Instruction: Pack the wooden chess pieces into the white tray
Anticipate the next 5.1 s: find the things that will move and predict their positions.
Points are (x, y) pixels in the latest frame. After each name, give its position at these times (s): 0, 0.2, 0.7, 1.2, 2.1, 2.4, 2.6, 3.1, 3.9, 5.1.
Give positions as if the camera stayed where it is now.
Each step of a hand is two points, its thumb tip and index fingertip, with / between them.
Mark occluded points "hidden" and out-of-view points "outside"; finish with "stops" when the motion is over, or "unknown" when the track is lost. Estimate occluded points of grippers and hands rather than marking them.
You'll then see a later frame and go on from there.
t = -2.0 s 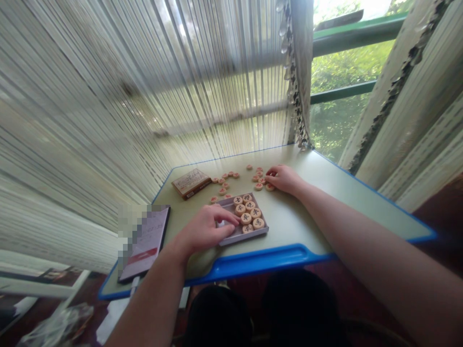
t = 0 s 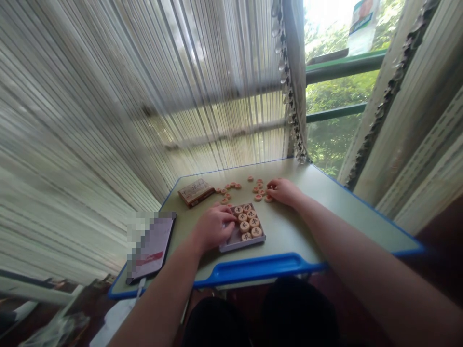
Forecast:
wooden chess piece with dark character: (270, 190) (270, 190) (270, 190) (270, 186) (243, 238) (243, 236) (245, 238) (244, 242) (246, 235) (246, 235)
left hand: (233, 223)/(239, 223) (230, 218)/(236, 219) (231, 218)/(240, 218) (228, 216)/(237, 221) (217, 212)/(224, 213) (219, 213)/(225, 213) (218, 212)/(224, 212) (217, 213)/(222, 213) (226, 206)/(228, 212) (214, 192)/(220, 189)
right hand: (268, 190)/(267, 188) (268, 190)/(267, 188) (267, 190)/(266, 188) (267, 187)/(266, 185) (247, 244)/(242, 235) (247, 239)/(242, 230) (247, 240)/(243, 231) (248, 240)/(243, 232) (263, 200)/(263, 187) (248, 194)/(245, 190)

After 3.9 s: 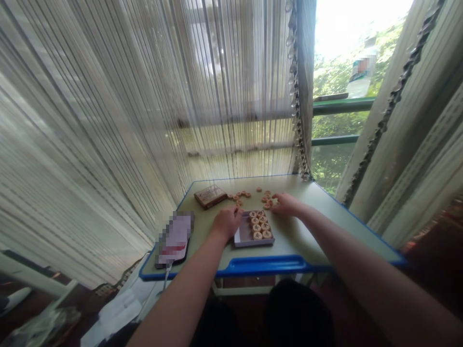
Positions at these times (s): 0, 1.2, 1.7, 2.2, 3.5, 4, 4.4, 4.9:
white tray: (252, 228) (252, 228) (255, 228) (267, 231) stops
wooden chess piece with red character: hidden hidden hidden hidden (262, 197) (250, 216) stops
left hand: (241, 209)/(240, 215) (229, 197)/(233, 195) (235, 224)/(236, 229) (228, 201)/(229, 205) (233, 199)/(234, 198) (244, 207)/(249, 207) (247, 212)/(251, 216) (245, 211)/(251, 216)
right hand: (272, 208)/(272, 197) (260, 201)/(257, 198) (273, 198)/(271, 196) (270, 195)/(267, 192) (262, 198)/(262, 195) (251, 219)/(251, 218) (254, 221)/(252, 220) (250, 220)/(250, 219)

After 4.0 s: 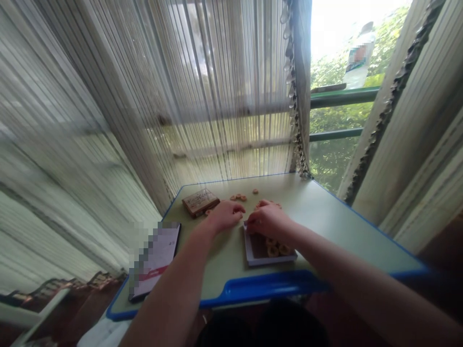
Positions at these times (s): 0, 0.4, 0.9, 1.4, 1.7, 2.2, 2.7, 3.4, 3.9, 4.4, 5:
wooden chess piece with red character: hidden hidden hidden (238, 196) (238, 196) (241, 196) (242, 194) (251, 205) (253, 237) stops
left hand: (240, 215)/(245, 214) (244, 221)/(249, 224) (241, 220)/(248, 224) (234, 203)/(237, 199) (235, 201)/(238, 195) (243, 197)/(241, 197) (245, 197)/(244, 189) (252, 208)/(253, 208) (243, 220)/(237, 223) (245, 220)/(240, 222) (244, 219)/(241, 223)
right hand: (249, 229)/(249, 227) (252, 231)/(250, 230) (248, 230)/(247, 228) (249, 228)/(249, 226) (249, 229)/(249, 227) (250, 223)/(251, 220) (254, 211)/(252, 207) (253, 210)/(251, 206) (254, 244)/(256, 238) (253, 241)/(251, 238) (251, 230)/(250, 230)

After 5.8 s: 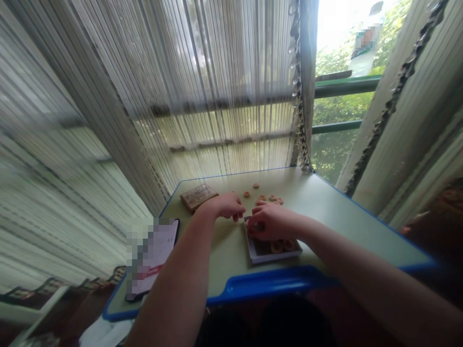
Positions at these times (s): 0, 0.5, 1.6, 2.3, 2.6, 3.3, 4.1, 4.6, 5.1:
wooden chess piece with red character: hidden hidden hidden hidden hidden (263, 199) (265, 198) (265, 199) (251, 221)
left hand: (245, 213)/(241, 220) (220, 197)/(220, 196) (226, 202)/(226, 201) (227, 208)/(228, 207) (226, 213)/(228, 211) (231, 196)/(228, 203) (228, 209)/(229, 205) (225, 207)/(228, 206) (237, 201)/(241, 199)
right hand: (254, 235)/(250, 233) (267, 193)/(263, 191) (262, 202)/(259, 203) (265, 201)/(263, 201) (266, 204)/(263, 204) (266, 205)/(265, 203) (266, 206)/(266, 203) (265, 206)/(266, 204) (251, 226)/(252, 219)

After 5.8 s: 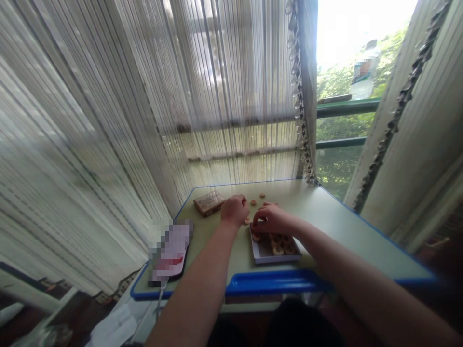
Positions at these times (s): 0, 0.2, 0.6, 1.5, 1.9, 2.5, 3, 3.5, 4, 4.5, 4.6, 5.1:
wooden chess piece with red character: hidden hidden hidden hidden (239, 204) (245, 200) (245, 199) (251, 202) (260, 203) (261, 204) (264, 208) (258, 230)
left hand: (243, 202)/(246, 203) (243, 201)/(246, 202) (243, 201)/(246, 202) (240, 209)/(239, 206) (244, 209)/(241, 210) (247, 202)/(245, 201) (248, 202)/(243, 202) (254, 204)/(251, 202) (265, 204)/(260, 203) (260, 204)/(258, 203) (254, 203)/(252, 203) (245, 199)/(242, 202)
right hand: (255, 230)/(255, 227) (254, 229)/(255, 227) (256, 229)/(256, 227) (275, 207)/(275, 202) (272, 206)/(273, 204) (275, 203)/(274, 200) (278, 207)/(276, 201) (275, 206)/(273, 202) (262, 207)/(261, 202) (263, 208)/(262, 204) (263, 212)/(262, 208) (260, 237)/(257, 231)

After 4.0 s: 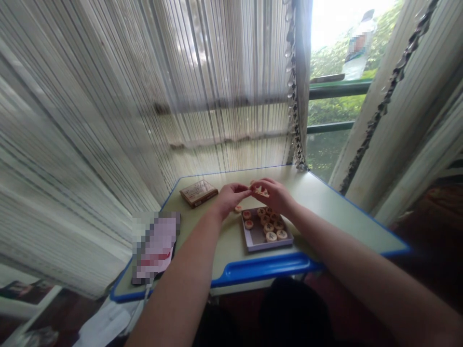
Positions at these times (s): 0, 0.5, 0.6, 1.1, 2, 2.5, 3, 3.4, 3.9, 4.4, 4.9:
wooden chess piece with red character: (251, 191) (251, 192) (254, 196) (249, 219) stops
left hand: (256, 192)/(251, 191) (251, 192)/(249, 192) (244, 191)/(243, 191) (235, 188)/(232, 191) (235, 188)/(232, 192) (231, 190)/(230, 190) (237, 205)/(229, 208) (236, 203)/(235, 201) (245, 200)/(234, 194) (235, 197)/(232, 200) (229, 193)/(230, 197)
right hand: (253, 195)/(252, 190) (255, 196)/(253, 193) (254, 200)/(253, 197) (251, 226)/(248, 220) (251, 225)/(250, 222) (256, 196)/(254, 196) (265, 195)/(265, 194) (269, 191)/(266, 191) (267, 193)/(265, 190) (267, 194)/(265, 193) (266, 195)/(265, 195)

